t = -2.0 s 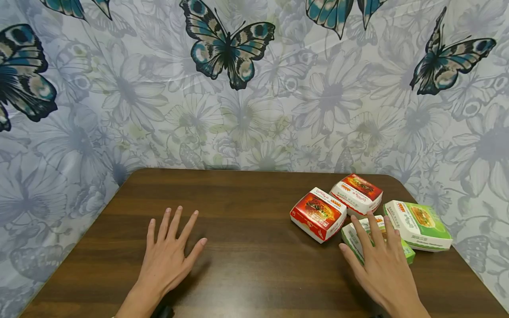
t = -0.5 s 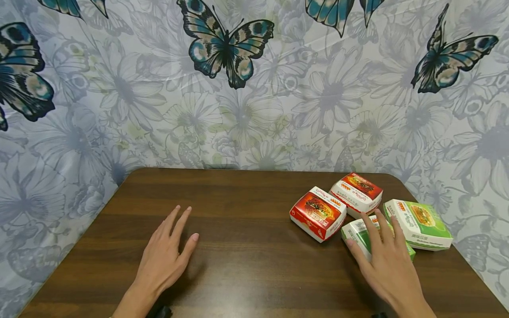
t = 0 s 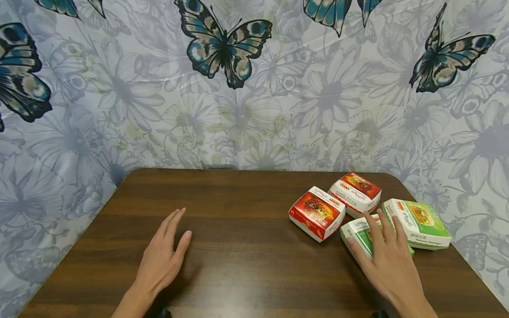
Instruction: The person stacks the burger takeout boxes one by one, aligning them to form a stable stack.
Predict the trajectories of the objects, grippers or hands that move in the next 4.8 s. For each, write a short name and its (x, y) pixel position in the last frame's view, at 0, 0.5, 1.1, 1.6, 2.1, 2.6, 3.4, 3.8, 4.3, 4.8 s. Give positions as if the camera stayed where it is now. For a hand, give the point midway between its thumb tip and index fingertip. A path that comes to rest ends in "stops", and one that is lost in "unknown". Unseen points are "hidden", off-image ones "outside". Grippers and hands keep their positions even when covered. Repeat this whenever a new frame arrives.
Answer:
left hand: (185, 221) (188, 225) (200, 233) (204, 234) (205, 236) (206, 237) (206, 237) (207, 238) (212, 241) (215, 243)
right hand: (360, 227) (365, 228) (366, 230) (363, 232) (363, 232) (363, 231) (365, 231) (368, 230) stops

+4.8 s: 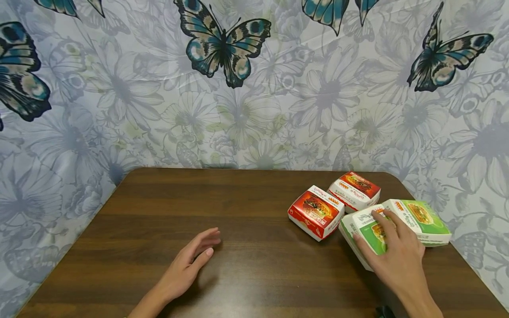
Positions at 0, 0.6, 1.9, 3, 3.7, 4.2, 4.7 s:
green and white burger box: (378, 235) (370, 236) (345, 242) (327, 250) (316, 258) (311, 264) (305, 272)
left hand: (213, 242) (216, 243) (221, 248) (231, 255) (237, 261) (240, 265) (243, 269)
right hand: (366, 226) (359, 230) (334, 242) (317, 254) (306, 265) (301, 271) (295, 280)

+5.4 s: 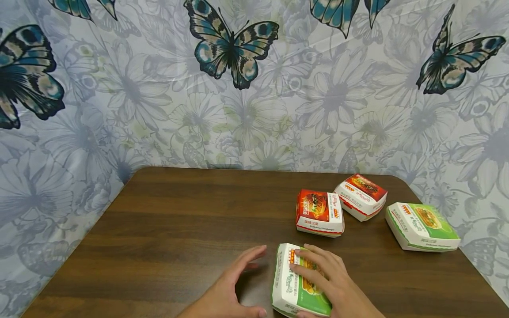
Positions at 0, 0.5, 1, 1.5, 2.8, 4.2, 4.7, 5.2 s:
green and white burger box: (304, 282) (299, 286) (297, 289) (296, 291) (288, 283) (278, 273) (276, 270) (273, 267)
left hand: (264, 280) (270, 284) (271, 286) (273, 288) (265, 280) (256, 271) (255, 269) (254, 267)
right hand: (293, 293) (291, 303) (290, 306) (288, 308) (290, 292) (294, 276) (290, 271) (286, 268)

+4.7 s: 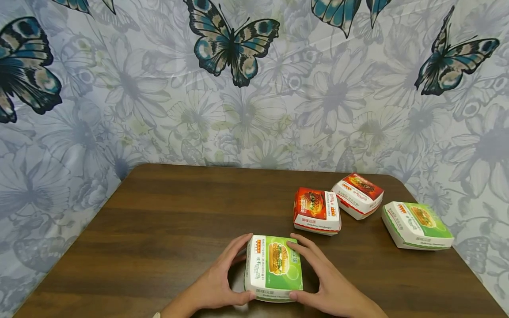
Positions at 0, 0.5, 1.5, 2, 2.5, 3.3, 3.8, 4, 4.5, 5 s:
right hand: (287, 268) (283, 265) (286, 266) (286, 266) (294, 258) (305, 245) (319, 230) (324, 224) (330, 214) (335, 210)

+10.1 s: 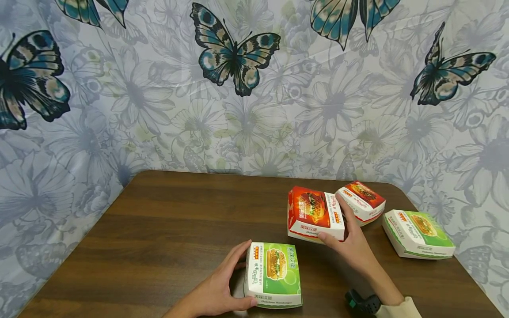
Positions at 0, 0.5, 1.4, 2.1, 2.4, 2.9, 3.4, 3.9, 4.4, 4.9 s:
red and white burger box: (316, 214) (316, 217) (315, 224) (310, 231) (306, 235) (301, 240) (294, 247) (289, 251) (285, 255) (282, 258)
right hand: (331, 214) (331, 217) (330, 226) (325, 234) (321, 237) (316, 241) (308, 247) (303, 251) (299, 255) (295, 257)

